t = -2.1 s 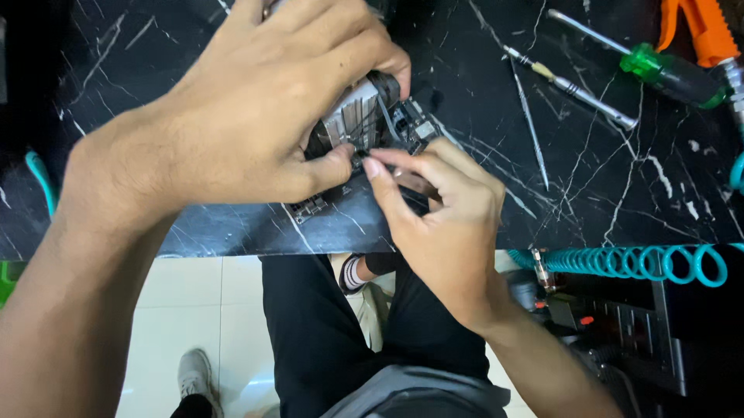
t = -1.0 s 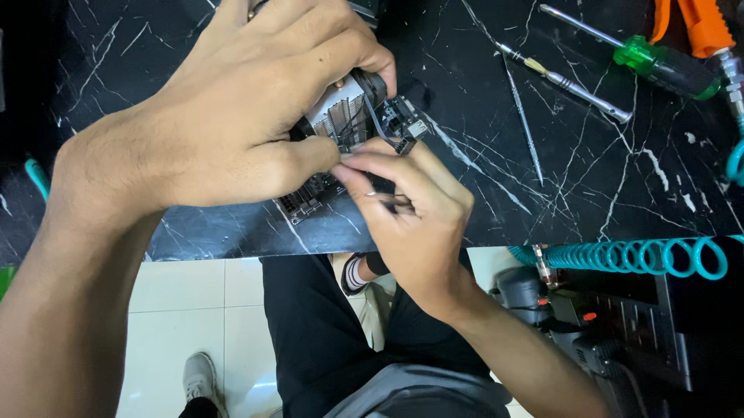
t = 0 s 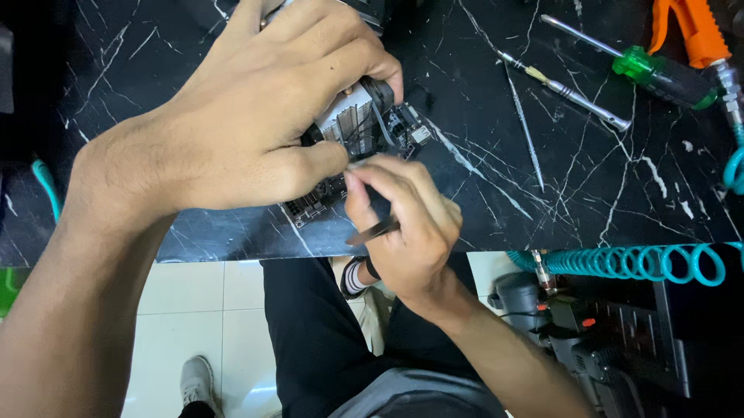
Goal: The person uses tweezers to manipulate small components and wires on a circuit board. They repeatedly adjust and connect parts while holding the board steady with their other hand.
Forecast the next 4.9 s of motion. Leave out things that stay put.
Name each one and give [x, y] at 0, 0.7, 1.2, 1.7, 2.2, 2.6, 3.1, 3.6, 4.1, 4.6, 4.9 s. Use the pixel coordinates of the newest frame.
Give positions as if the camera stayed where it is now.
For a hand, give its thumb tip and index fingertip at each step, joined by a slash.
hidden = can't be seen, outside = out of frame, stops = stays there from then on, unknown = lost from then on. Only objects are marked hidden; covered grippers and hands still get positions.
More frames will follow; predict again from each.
metal tweezers: [377, 231] [379, 214] [402, 208] [401, 192] [395, 209] [363, 226] [384, 232] [496, 189] [456, 134] stops
left hand: [316, 152]/[383, 95] [334, 169]/[384, 92] [330, 164]/[385, 90] [329, 166]/[385, 88] [339, 163]/[386, 89] [353, 157]/[388, 87] [343, 170]/[389, 89] [341, 169]/[387, 93] [318, 174]/[382, 95] [327, 165]/[381, 91] [321, 167]/[377, 94]
right hand: [351, 174]/[357, 167] [352, 168]/[356, 161] [365, 168]/[366, 165] [364, 148]/[372, 146] [353, 150]/[365, 143] [348, 152]/[349, 160] [392, 176]/[389, 177] [453, 157]/[468, 137] [451, 150]/[449, 113] [358, 158]/[362, 163] [383, 176]/[390, 162]

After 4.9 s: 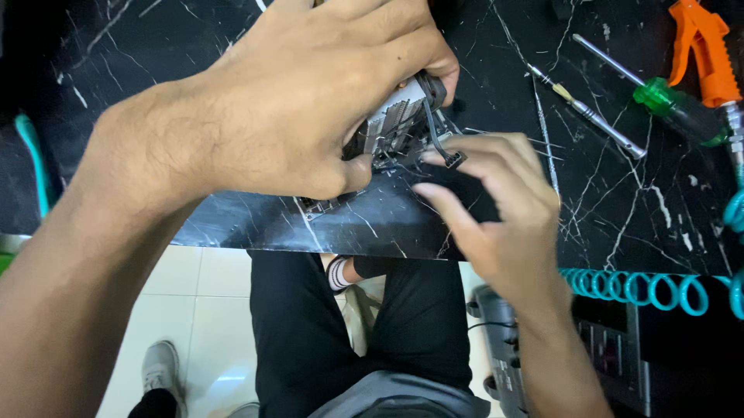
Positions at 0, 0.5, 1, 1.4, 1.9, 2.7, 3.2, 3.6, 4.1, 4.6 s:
left hand: [355, 160]/[431, 91] [391, 154]/[433, 86] [362, 169]/[428, 84] [368, 160]/[428, 88] [371, 158]/[429, 89] [367, 163]/[428, 87] [370, 163]/[429, 87] [383, 162]/[428, 88] [374, 164]/[431, 89] [372, 158]/[428, 87]
right hand: [415, 177]/[427, 164] [408, 179]/[411, 164] [398, 152]/[422, 170] [404, 159]/[395, 149] [410, 146]/[417, 147] [400, 143]/[401, 142] [390, 161]/[412, 137] [395, 155]/[403, 143] [403, 152]/[416, 172] [409, 145]/[400, 148]

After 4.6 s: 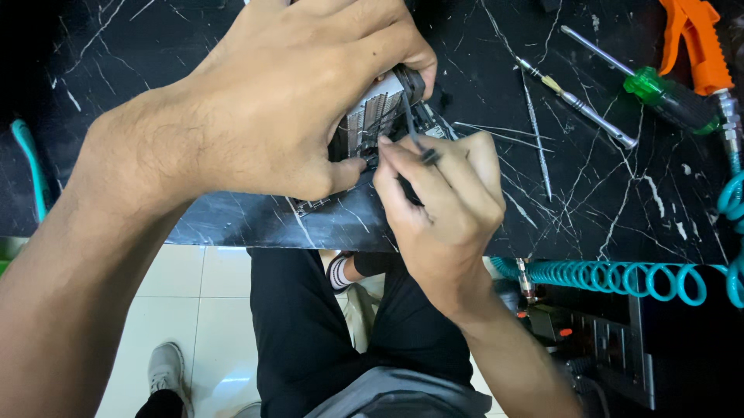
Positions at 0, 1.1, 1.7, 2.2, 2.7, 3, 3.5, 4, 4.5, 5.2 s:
metal tweezers: [503, 134] [503, 134] [519, 138] [474, 205] [448, 186] [445, 189] [455, 172] [461, 168] [461, 165] [462, 129]
left hand: [355, 154]/[407, 81] [347, 166]/[411, 84] [345, 177]/[411, 87] [339, 173]/[411, 87] [347, 173]/[413, 81] [340, 164]/[411, 87] [342, 167]/[411, 87] [342, 176]/[409, 82] [346, 174]/[409, 80] [338, 171]/[409, 82]
right hand: [392, 140]/[382, 143] [460, 156]/[480, 121] [527, 153]/[527, 140] [437, 192]/[467, 183] [421, 177]/[441, 178] [417, 180]/[438, 180] [423, 164]/[452, 169] [431, 160]/[461, 165] [429, 159]/[463, 160] [432, 138]/[459, 125]

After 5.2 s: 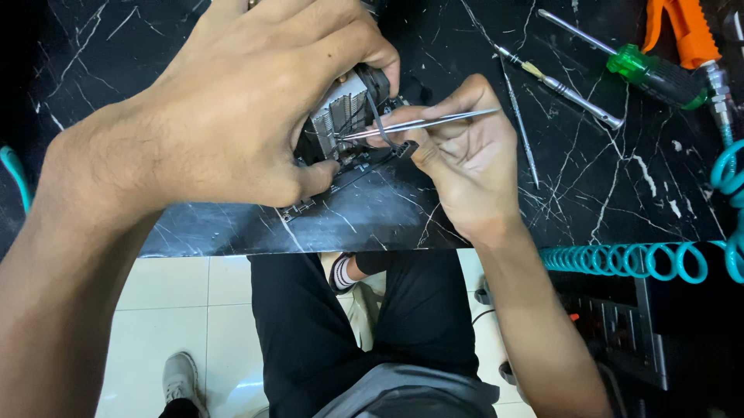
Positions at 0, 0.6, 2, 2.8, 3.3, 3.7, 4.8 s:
metal tweezers: [421, 124] [430, 126] [393, 208] [390, 215] [403, 188] [416, 193] [457, 150]
thin black wire with small plug: [342, 140] [341, 141] [343, 138] [341, 142] [341, 143] [344, 152] [353, 156]
right hand: [407, 133]/[434, 118] [408, 139]/[432, 120] [374, 187]/[391, 189] [383, 195]/[388, 184] [400, 167]/[404, 177] [401, 172]/[403, 175] [415, 183]/[424, 176]

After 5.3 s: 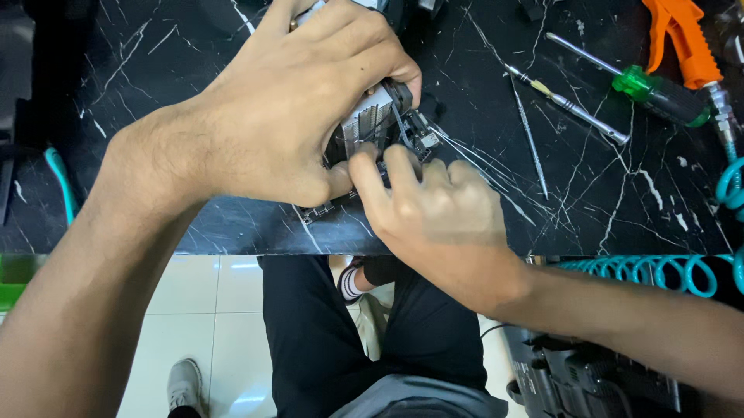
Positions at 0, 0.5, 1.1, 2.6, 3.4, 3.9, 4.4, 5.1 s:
thin black wire with small plug: [365, 149] [365, 155] [370, 149] [370, 160] [380, 147] [375, 162] [366, 153] [363, 161]
right hand: [384, 157]/[387, 174] [383, 161]/[369, 180] [397, 152]/[394, 151] [388, 170]/[380, 157] [394, 146]/[401, 145] [381, 175]/[388, 172] [371, 156]/[374, 158] [366, 173]/[368, 164]

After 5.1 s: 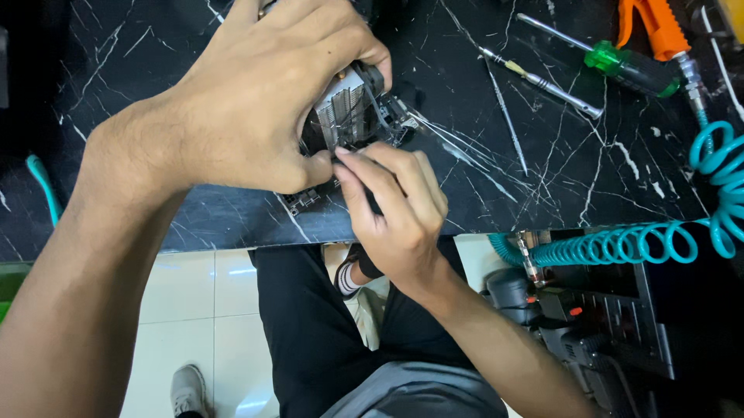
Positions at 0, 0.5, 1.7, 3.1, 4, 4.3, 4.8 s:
left hand: [323, 161]/[373, 79] [327, 159]/[373, 81] [326, 156]/[373, 81] [356, 166]/[374, 78] [323, 149]/[369, 82] [316, 148]/[369, 82] [312, 158]/[370, 81]
right hand: [340, 162]/[342, 153] [339, 149]/[345, 145] [361, 155]/[365, 158] [355, 136]/[354, 133] [360, 154]/[373, 158] [365, 149]/[369, 156] [429, 140]/[444, 118]

